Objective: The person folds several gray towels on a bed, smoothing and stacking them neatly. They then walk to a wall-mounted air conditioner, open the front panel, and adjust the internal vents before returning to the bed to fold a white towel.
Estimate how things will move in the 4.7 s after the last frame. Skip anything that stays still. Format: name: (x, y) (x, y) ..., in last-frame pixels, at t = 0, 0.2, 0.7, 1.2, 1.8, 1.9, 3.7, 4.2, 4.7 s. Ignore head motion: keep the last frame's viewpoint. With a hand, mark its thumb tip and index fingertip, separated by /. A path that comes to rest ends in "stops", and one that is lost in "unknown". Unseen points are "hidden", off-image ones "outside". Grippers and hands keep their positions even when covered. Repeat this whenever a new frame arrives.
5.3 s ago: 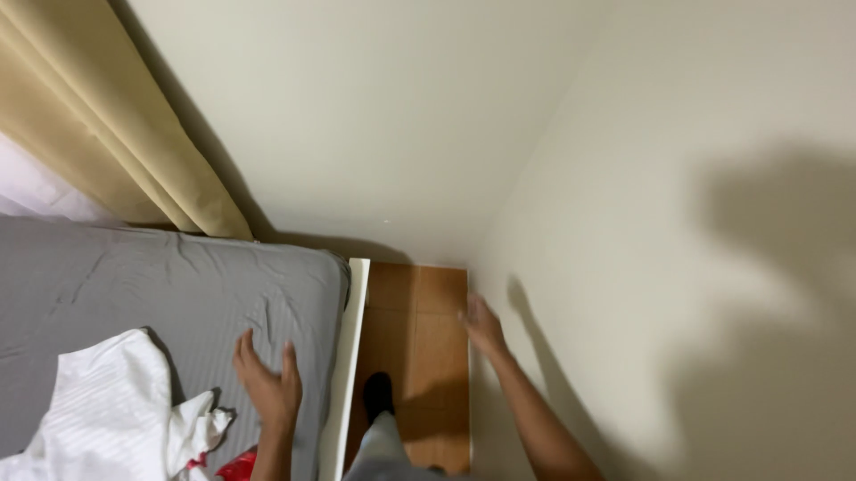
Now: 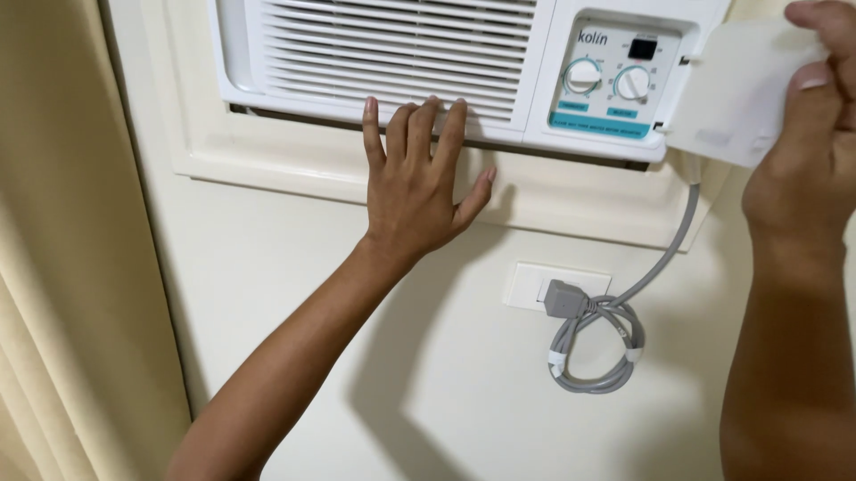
air conditioner control panel cover: (742, 94) (659, 99) (621, 129) (576, 154) (568, 132) (560, 132) (552, 133) (535, 131) (516, 120)
white air conditioner vent louvers: hidden outside outside outside outside outside hidden (509, 44) (497, 60)
left hand: (487, 168)/(455, 104) (473, 133)/(437, 62) (482, 105)/(451, 27) (479, 40)/(477, 32) (472, 28)/(469, 32) (467, 29)/(464, 33) unknown
right hand: (814, 82)/(786, 30) (698, 81)/(693, 20) (660, 129)/(666, 50) (605, 156)/(606, 92) (593, 127)/(596, 77) (587, 126)/(590, 76) (577, 135)/(579, 75) (559, 133)/(563, 75) (504, 139)/(529, 88)

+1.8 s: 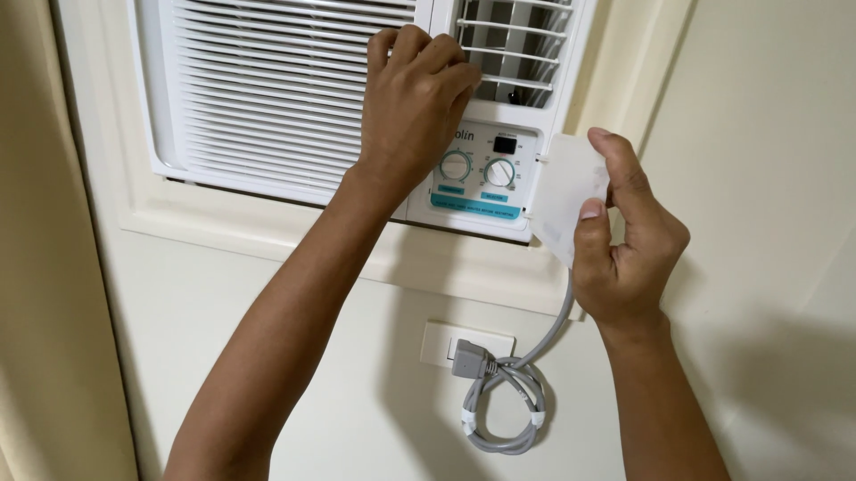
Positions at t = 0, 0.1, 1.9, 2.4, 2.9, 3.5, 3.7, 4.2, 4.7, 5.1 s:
air conditioner control panel cover: (567, 195) (559, 194) (551, 193) (534, 189) (514, 175) (503, 183) (485, 160) hidden hidden hidden
white air conditioner vent louvers: (514, 47) (506, 50) hidden (517, 95) (503, 110) hidden hidden hidden hidden hidden
right hand: (594, 194)/(600, 141) (588, 192)/(594, 140) (578, 198)/(582, 137) (559, 193)/(566, 134) (499, 195)/(531, 144) (453, 233)/(461, 179) (428, 255)/(448, 198) (438, 450)/(470, 407) outside outside

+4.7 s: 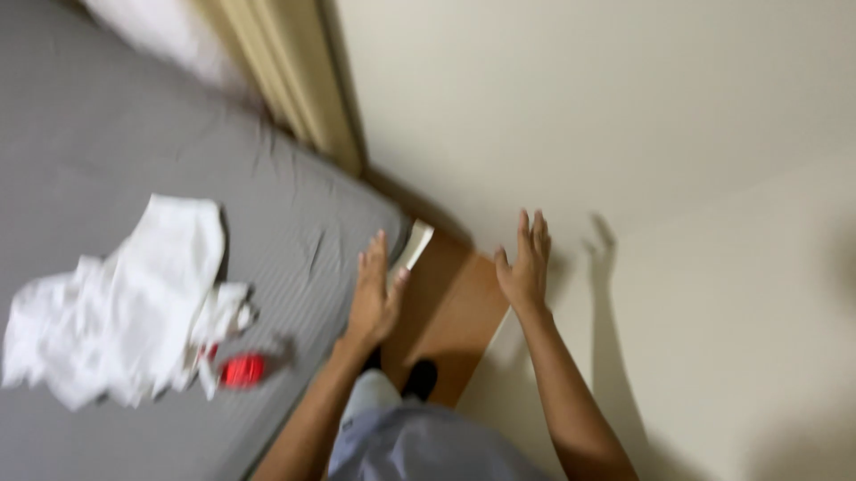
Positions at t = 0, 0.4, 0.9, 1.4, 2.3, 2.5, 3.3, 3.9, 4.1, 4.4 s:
left hand: (402, 271)/(377, 234) (267, 406)/(238, 395) outside outside outside outside outside outside outside outside
right hand: (501, 244)/(527, 208) (424, 347)/(429, 310) (337, 392)/(329, 354) outside/(187, 459) outside outside outside outside outside outside

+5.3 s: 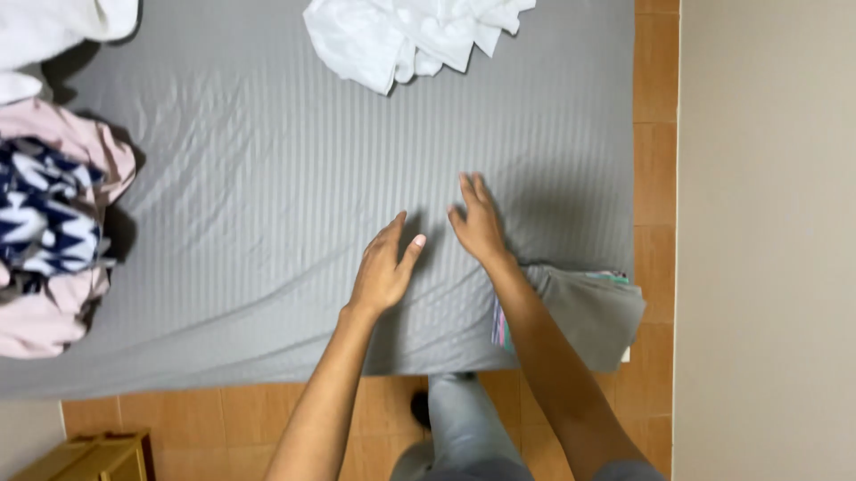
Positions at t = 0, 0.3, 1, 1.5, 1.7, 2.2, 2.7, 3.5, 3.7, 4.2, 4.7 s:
white striped towel: (461, 21) (461, 21) (381, 45) (230, 352) (287, 473) outside (361, 310) (273, 337) (281, 314) (275, 353) (315, 305)
left hand: (420, 239)/(400, 214) (417, 211)/(406, 191) (340, 276)/(321, 218) (300, 359)/(312, 318) (313, 327)/(333, 317) (175, 289)/(186, 277) outside (102, 297)/(117, 285) (144, 314)/(150, 306) (144, 332)/(150, 323) (217, 216)/(223, 213)
right hand: (450, 209)/(464, 174) (465, 55)/(482, 21) (331, 279)/(355, 242) outside outside outside outside outside/(404, 480) (366, 466)/(372, 461) outside (447, 397)/(453, 393)

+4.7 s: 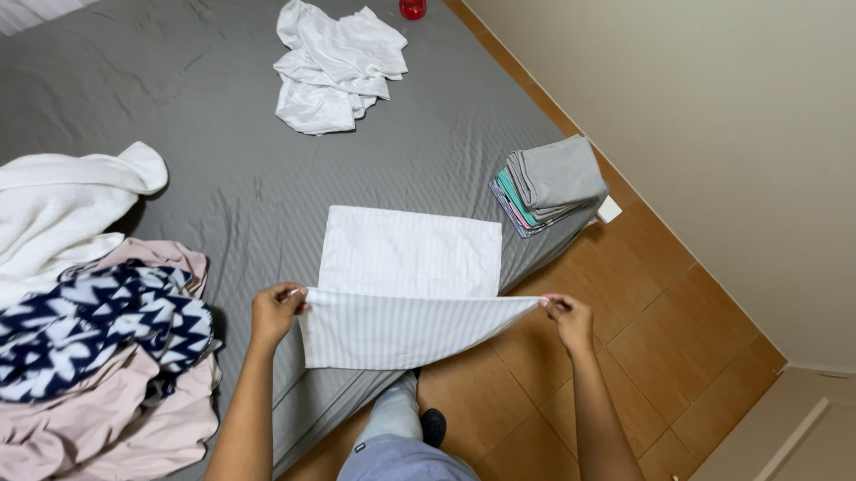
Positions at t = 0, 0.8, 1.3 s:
white striped towel: (408, 291) (406, 265) (406, 263)
left hand: (305, 290)/(306, 290) (334, 207)/(333, 210) (347, 216)/(346, 212)
right hand: (543, 301)/(544, 297) (501, 221)/(503, 220) (490, 226)/(493, 224)

